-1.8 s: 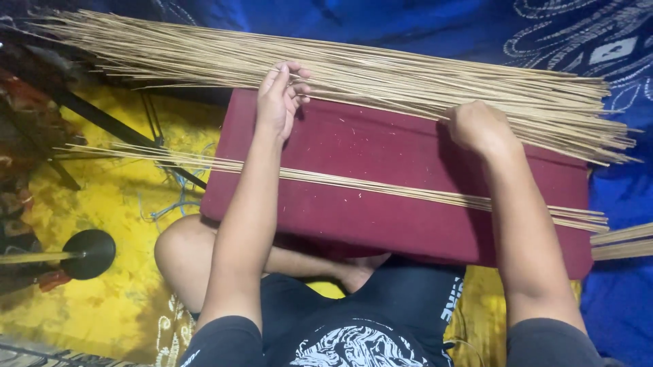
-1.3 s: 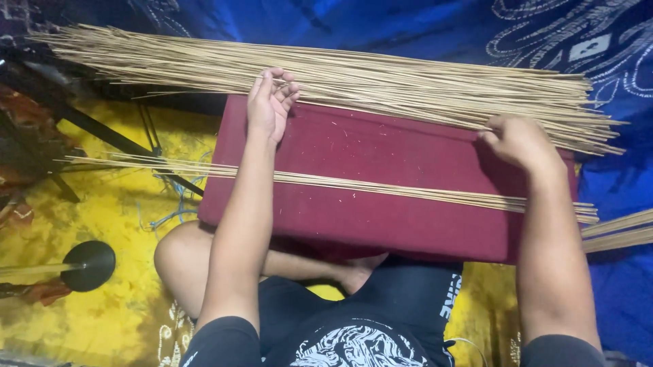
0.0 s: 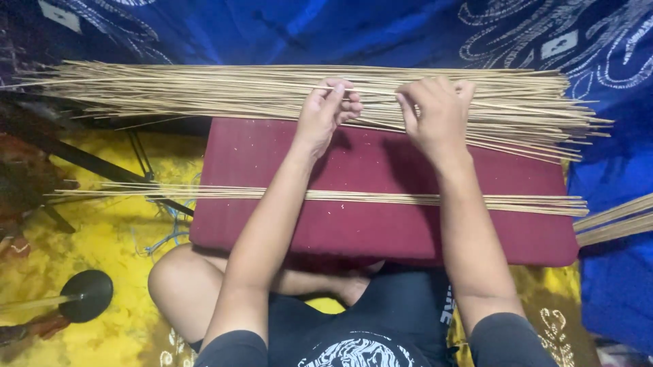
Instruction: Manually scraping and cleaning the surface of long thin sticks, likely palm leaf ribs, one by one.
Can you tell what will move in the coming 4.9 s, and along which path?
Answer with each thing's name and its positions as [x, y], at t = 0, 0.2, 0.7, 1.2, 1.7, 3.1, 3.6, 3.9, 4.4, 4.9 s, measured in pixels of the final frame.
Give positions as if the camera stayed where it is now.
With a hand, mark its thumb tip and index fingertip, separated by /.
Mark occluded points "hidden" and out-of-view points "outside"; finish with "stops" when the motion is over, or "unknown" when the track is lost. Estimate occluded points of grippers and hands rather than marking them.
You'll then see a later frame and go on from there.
long thin palm rib stick: [326, 88] [327, 93] [327, 94] [323, 96] [317, 94] [353, 170] [356, 217] [352, 217] [358, 211] [364, 216]
left hand: [339, 85]/[348, 84] [338, 92]/[343, 92] [336, 94]/[341, 92] [343, 98]/[356, 96] [312, 90]/[325, 90] [302, 156]/[314, 156] [257, 184]/[275, 184] [258, 185]/[276, 186] [261, 194]/[278, 192] [264, 197]/[280, 197]
right hand: [397, 96]/[398, 94] [388, 98]/[388, 94] [407, 107]/[408, 106] [397, 114]/[393, 111] [390, 117]/[384, 114] [401, 185]/[386, 178] [383, 223]/[366, 220] [381, 224]/[363, 220] [354, 215]/[333, 208] [344, 217]/[323, 215]

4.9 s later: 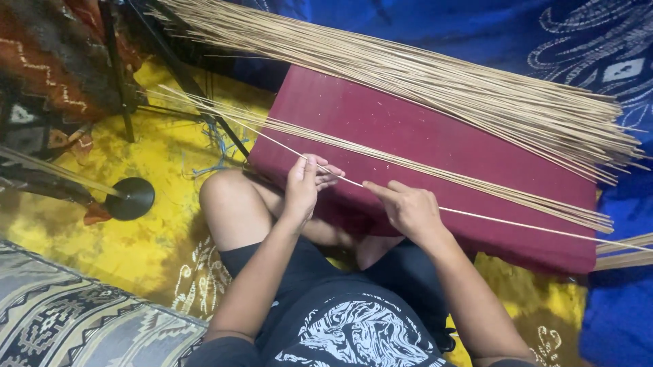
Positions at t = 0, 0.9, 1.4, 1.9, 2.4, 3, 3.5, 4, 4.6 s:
long thin palm rib stick: [403, 197] [415, 191] [411, 191] [413, 194] [418, 194] [405, 195] [401, 193] [407, 197] [406, 202]
left hand: [307, 157]/[322, 161] [269, 143]/[282, 144] [268, 146]/[281, 148] [255, 141]/[270, 141] [249, 126]/[264, 132] [260, 136]/[275, 138] [259, 136]/[274, 139] [220, 124]/[237, 128] [215, 124]/[231, 129]
right hand: [384, 192]/[363, 186] [403, 190]/[386, 182] [373, 185]/[352, 178] [380, 189]/[360, 180] [392, 189]/[372, 184] [337, 174]/[318, 165] [336, 176]/[317, 168] [346, 180]/[325, 173] [295, 172]/[276, 162]

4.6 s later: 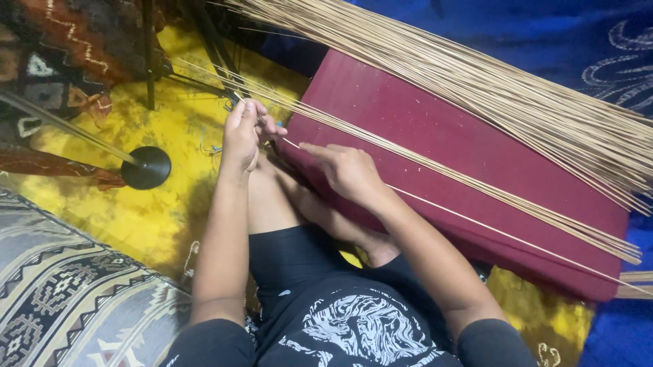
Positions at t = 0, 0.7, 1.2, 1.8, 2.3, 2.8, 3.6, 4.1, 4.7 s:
long thin palm rib stick: [431, 204] [418, 202] [421, 202] [422, 203] [424, 207] [417, 203] [404, 200] [386, 189] [382, 193]
left hand: [245, 102]/[261, 109] [213, 96]/[232, 101] [214, 89]/[233, 95] [216, 84]/[238, 86] [316, 132]/[331, 142] [293, 123]/[309, 127] [328, 138]/[344, 147] [310, 126]/[325, 134] [294, 119]/[309, 127]
right hand: [322, 160]/[303, 147] [342, 168]/[318, 150] [358, 170]/[335, 155] [369, 178]/[344, 167] [367, 178]/[350, 171] [378, 182]/[365, 183] [383, 190]/[372, 191] [387, 189]/[372, 187] [389, 198]/[378, 200]

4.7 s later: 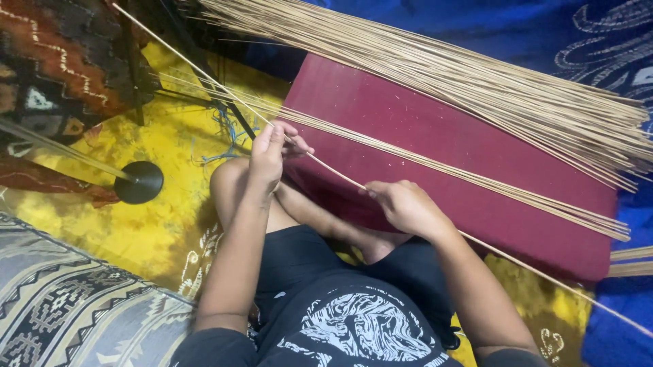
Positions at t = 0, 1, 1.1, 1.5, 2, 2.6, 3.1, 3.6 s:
long thin palm rib stick: [369, 191] [349, 176] [346, 176] [336, 172] [329, 165] [303, 147] [306, 155] [312, 162]
left hand: [275, 124]/[292, 131] [298, 140]/[314, 147] [297, 142]/[313, 147] [293, 142]/[307, 146] [300, 143]/[315, 150] [288, 137]/[304, 144] [216, 112]/[231, 116] [215, 118]/[234, 128]
right hand: [376, 194]/[366, 198] [378, 191]/[370, 196] [375, 190]/[368, 195] [370, 189]/[363, 196] [374, 189]/[375, 198] [378, 188]/[372, 194] [400, 191]/[395, 200] [400, 191]/[394, 199]

